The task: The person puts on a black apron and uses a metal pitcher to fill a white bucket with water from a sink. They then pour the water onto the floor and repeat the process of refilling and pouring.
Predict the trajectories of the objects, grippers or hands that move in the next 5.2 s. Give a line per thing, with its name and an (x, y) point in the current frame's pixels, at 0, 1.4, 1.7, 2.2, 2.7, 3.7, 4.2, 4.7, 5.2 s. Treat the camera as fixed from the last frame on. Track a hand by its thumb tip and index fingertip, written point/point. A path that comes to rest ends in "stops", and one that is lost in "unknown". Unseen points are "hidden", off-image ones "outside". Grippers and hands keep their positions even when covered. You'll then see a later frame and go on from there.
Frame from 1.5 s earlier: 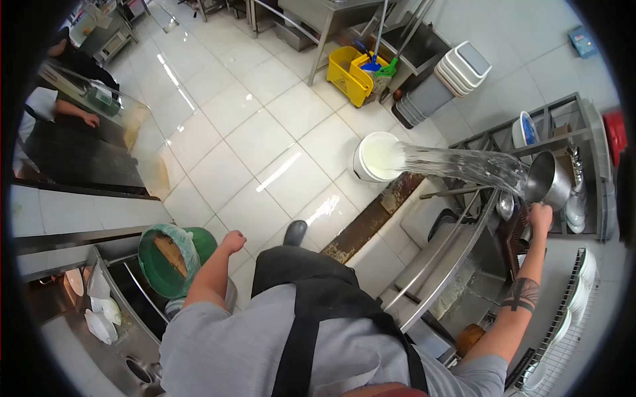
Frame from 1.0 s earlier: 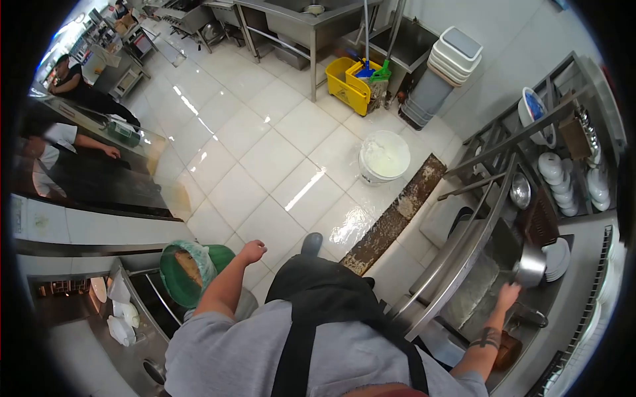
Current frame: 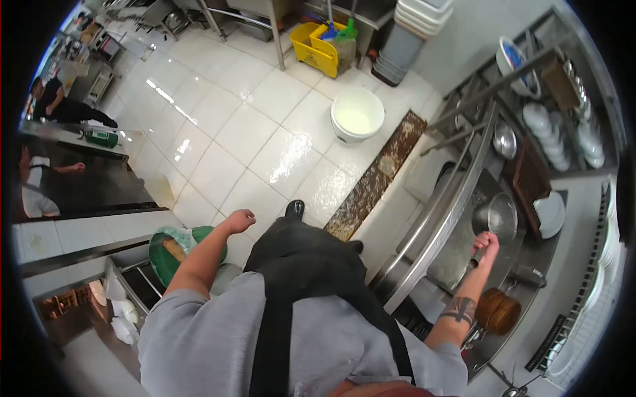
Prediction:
metal pitcher with handle: (495, 219) (507, 233) (460, 267) (475, 230) (513, 153) (478, 254) (456, 236) (509, 211) (509, 103)
left hand: (254, 218)/(252, 217) (236, 229)/(235, 231) (243, 244)/(241, 242) (262, 230)/(260, 227) (235, 223)/(235, 222) (239, 241)/(238, 239) (267, 233)/(263, 228) (251, 221)/(250, 219) (234, 232)/(234, 231)
right hand: (489, 229)/(489, 236) (488, 248)/(492, 248) (447, 261)/(445, 263) (463, 235)/(464, 241) (506, 170)/(508, 176) (466, 255)/(463, 258) (445, 238)/(445, 241) (497, 223)/(497, 229) (501, 127)/(498, 134)

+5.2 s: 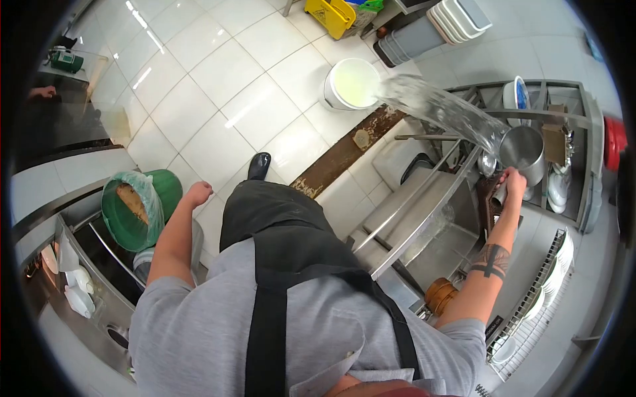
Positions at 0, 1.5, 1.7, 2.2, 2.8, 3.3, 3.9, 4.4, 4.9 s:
metal pitcher with handle: (523, 154) (447, 227) (476, 225) (510, 166) (509, 214) (418, 224) (477, 221) (511, 153) (513, 199)
left hand: (212, 189)/(211, 188) (252, 202)/(251, 196) (235, 195)/(234, 190) (214, 183)/(214, 179) (217, 196)/(218, 191) (229, 216)/(226, 207) (236, 195)/(236, 187) (208, 189)/(208, 186) (211, 193)/(210, 192)
right hand: (509, 167)/(504, 171) (435, 230)/(434, 236) (463, 232)/(462, 238) (502, 177)/(502, 183) (484, 216)/(491, 220) (408, 227)/(405, 228) (467, 226)/(466, 232) (497, 167)/(494, 173) (488, 205)/(494, 206)

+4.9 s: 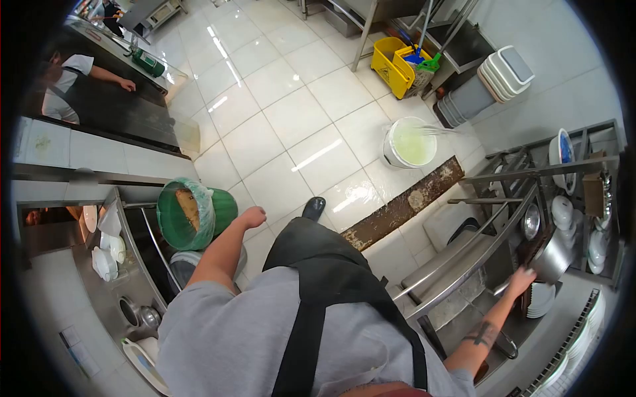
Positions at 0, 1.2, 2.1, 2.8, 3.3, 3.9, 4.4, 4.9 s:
metal pitcher with handle: (549, 257) (504, 291) (565, 188) (448, 311) (482, 286) (545, 241) (563, 173) (472, 308)
left hand: (264, 217)/(264, 216) (291, 219)/(291, 213) (260, 221)/(261, 220) (277, 236)/(275, 229) (296, 233)/(297, 226) (273, 212)/(273, 210) (259, 227)/(260, 226) (273, 233)/(273, 229)
right hand: (522, 264)/(529, 266) (496, 293)/(493, 298) (538, 212)/(544, 216) (438, 298)/(435, 297) (471, 289)/(469, 293) (535, 254)/(534, 259) (543, 198)/(545, 204) (460, 304)/(457, 304)

